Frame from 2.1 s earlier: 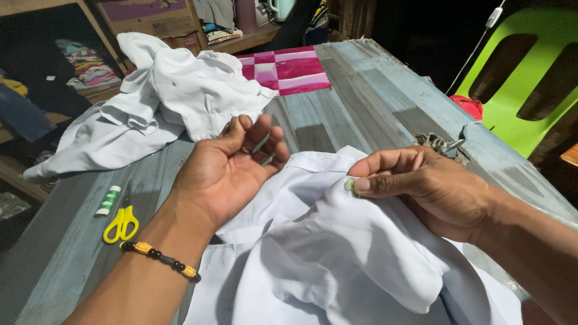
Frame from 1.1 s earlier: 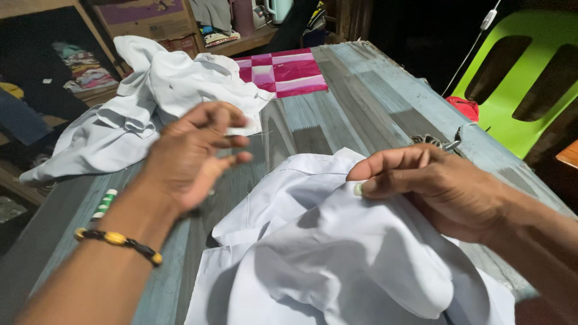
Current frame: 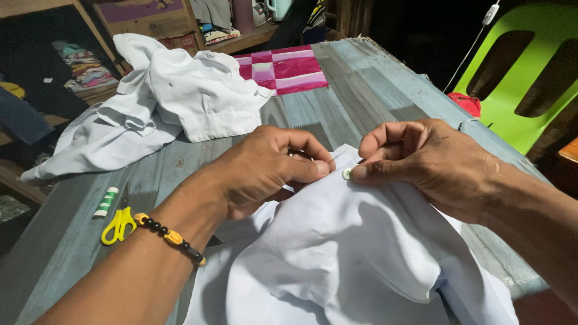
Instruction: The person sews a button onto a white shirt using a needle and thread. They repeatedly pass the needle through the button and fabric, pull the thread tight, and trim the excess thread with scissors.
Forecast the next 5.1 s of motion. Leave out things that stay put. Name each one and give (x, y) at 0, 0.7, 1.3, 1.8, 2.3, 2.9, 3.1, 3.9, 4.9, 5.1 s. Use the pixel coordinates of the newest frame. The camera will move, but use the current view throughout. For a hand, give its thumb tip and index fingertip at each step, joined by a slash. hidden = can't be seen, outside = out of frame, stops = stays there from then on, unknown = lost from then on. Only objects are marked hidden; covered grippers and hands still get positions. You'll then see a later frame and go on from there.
small pale green button: (348, 173) (350, 169) (352, 171) (350, 172) (354, 168) (354, 171) (351, 174) (348, 196) hidden hidden
sewing needle with thread: hidden hidden hidden hidden hidden (333, 170) hidden hidden (275, 154) (309, 165)
left hand: (326, 173)/(330, 171) (313, 178)/(326, 178) (316, 180)/(329, 178) (318, 183)/(330, 178) (325, 181)/(336, 175) (325, 183)/(335, 178) (324, 183)/(334, 178) (234, 123)/(236, 123) (297, 132)/(300, 137) (326, 146)/(329, 150)
right hand: (360, 174)/(363, 161) (363, 168)/(372, 156) (359, 167)/(370, 151) (366, 173)/(378, 157) (360, 168)/(378, 154) (373, 175)/(390, 160) (363, 174)/(372, 156) (358, 195)/(354, 195) (346, 190)/(334, 190) (342, 169)/(329, 169)

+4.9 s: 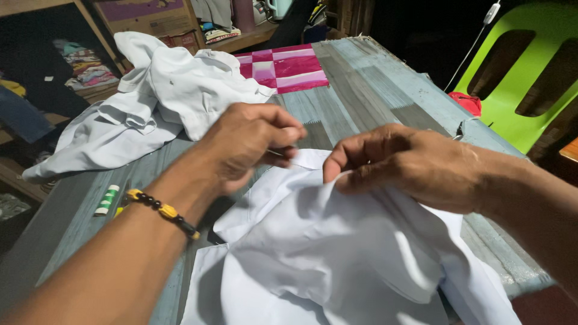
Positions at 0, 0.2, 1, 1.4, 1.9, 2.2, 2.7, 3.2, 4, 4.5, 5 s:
sewing needle with thread: (275, 153) (309, 164) (333, 161) hidden hidden hidden hidden hidden hidden hidden (342, 166)
left hand: (298, 131)/(300, 136) (327, 145)/(329, 149) (317, 165)/(327, 164) (318, 177)/(330, 176) (320, 173)/(332, 170) (319, 171)/(331, 169) (321, 174)/(329, 168) (325, 177)/(332, 171) (330, 177)/(335, 181) (346, 175)/(344, 161) (344, 147)/(343, 147)
right hand: (346, 189)/(334, 188) (343, 168)/(330, 168) (355, 168)/(362, 153) (357, 171)/(368, 157) (358, 170)/(372, 154) (358, 170)/(372, 153) (355, 165)/(373, 153) (353, 171)/(374, 159) (357, 162)/(385, 158) (355, 162)/(384, 165) (351, 174)/(378, 162)

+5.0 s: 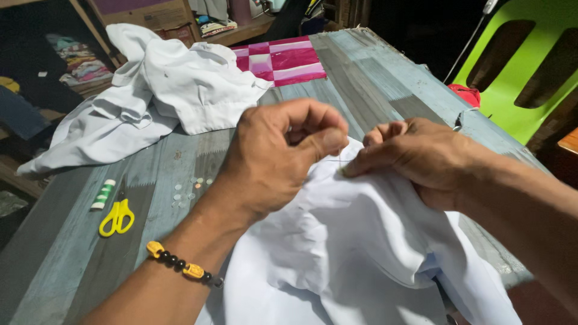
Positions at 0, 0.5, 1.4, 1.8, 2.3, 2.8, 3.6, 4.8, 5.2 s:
small pale green button: (342, 172) (356, 171) (355, 183) (354, 181) (355, 176) (356, 175) (355, 177) hidden hidden
sewing needle with thread: (340, 157) hidden hidden (346, 175) (348, 176) (351, 176) (351, 175) hidden hidden
left hand: (342, 138)/(341, 138) (298, 146)/(297, 158) (211, 116)/(204, 126) (334, 171)/(334, 174) (333, 173)/(333, 178) (334, 175)/(334, 179) (330, 178)/(331, 182) (347, 190)/(346, 175) (341, 193)/(326, 176)
right hand: (350, 166)/(377, 153) (368, 172)/(385, 165) (362, 181)/(373, 177) (363, 181)/(357, 179) (369, 175)/(359, 174) (367, 179)/(358, 172) (367, 179)/(364, 175) (359, 183)/(362, 181) (361, 181)/(360, 173)

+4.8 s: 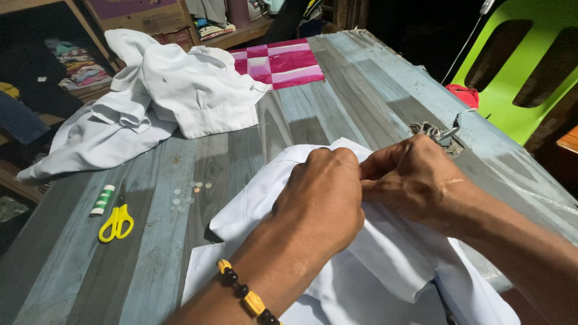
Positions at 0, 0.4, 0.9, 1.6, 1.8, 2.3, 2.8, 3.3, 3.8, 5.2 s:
small pale green button: hidden hidden hidden (337, 176) (335, 181) (339, 174) (342, 174) (350, 175) (341, 183) (344, 186)
sewing needle with thread: hidden hidden hidden (332, 168) (326, 168) (268, 127) (209, 85) hidden hidden hidden
left hand: (345, 196)/(344, 181) (339, 199)/(324, 182) (339, 178)/(338, 195) (327, 164)/(330, 167) (315, 157)/(317, 161) (251, 113)/(257, 113) (206, 93)/(210, 101) (154, 118)/(148, 125) (150, 110)/(150, 121) (302, 138)/(308, 158)
right hand: (357, 188)/(360, 186) (359, 187)/(357, 179) (351, 186)/(359, 178) (336, 182)/(337, 182) (335, 186)/(337, 185) (350, 176)/(346, 178) (355, 180)/(350, 177) (364, 175)/(354, 173) (351, 184)/(348, 189) (360, 189)/(350, 183)

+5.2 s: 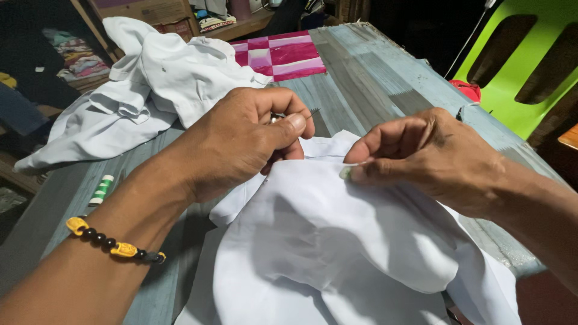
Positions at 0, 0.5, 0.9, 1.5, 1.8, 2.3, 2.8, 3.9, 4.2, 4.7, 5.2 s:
small pale green button: (346, 172) (339, 162) (339, 165) hidden hidden hidden hidden hidden hidden hidden hidden
sewing needle with thread: hidden (333, 139) (335, 131) (329, 150) (331, 149) (335, 146) (335, 148) (335, 148) (339, 144) (338, 146) (343, 149)
left hand: (304, 120)/(310, 141) (331, 147)/(329, 164) (331, 137)/(334, 153) (314, 140)/(320, 157) (310, 150)/(324, 153) (319, 151)/(322, 162) (318, 152)/(321, 163) (318, 163)/(320, 167) (328, 157)/(328, 163) (322, 161)/(325, 164) (339, 159)/(336, 167)
right hand: (362, 175)/(351, 169) (354, 170)/(364, 167) (366, 144)/(374, 178) (366, 137)/(353, 153) (370, 127)/(353, 155) (365, 139)/(354, 166) (366, 136)/(360, 163) (373, 136)/(359, 154) (370, 133)/(360, 152) (373, 140)/(357, 154) (366, 145)/(351, 159)

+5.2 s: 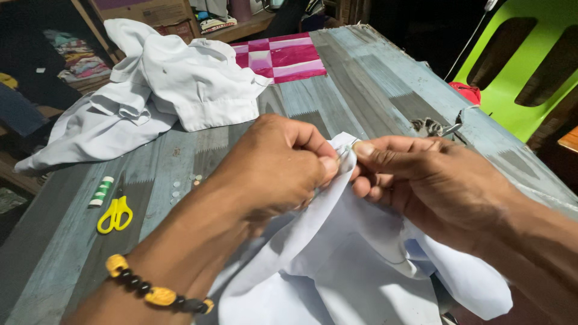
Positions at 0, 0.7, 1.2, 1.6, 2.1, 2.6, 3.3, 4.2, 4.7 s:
sewing needle with thread: (343, 153) (364, 140) (350, 154) (358, 137) (287, 53) (311, 99) (341, 159) (344, 171) (369, 154)
left hand: (340, 164)/(337, 172) (340, 130)/(344, 139) (367, 131)/(359, 145) (357, 148)/(355, 154) (293, 58)/(292, 71) outside/(164, 20) (323, 164)/(323, 165) (328, 174)/(326, 177) (358, 167)/(359, 172)
right hand: (366, 150)/(352, 163) (362, 156)/(356, 169) (365, 170)/(355, 182) (358, 178)/(354, 190) (362, 170)/(353, 186) (366, 170)/(360, 186) (365, 164)/(358, 181) (365, 163)/(357, 181) (369, 163)/(354, 176)

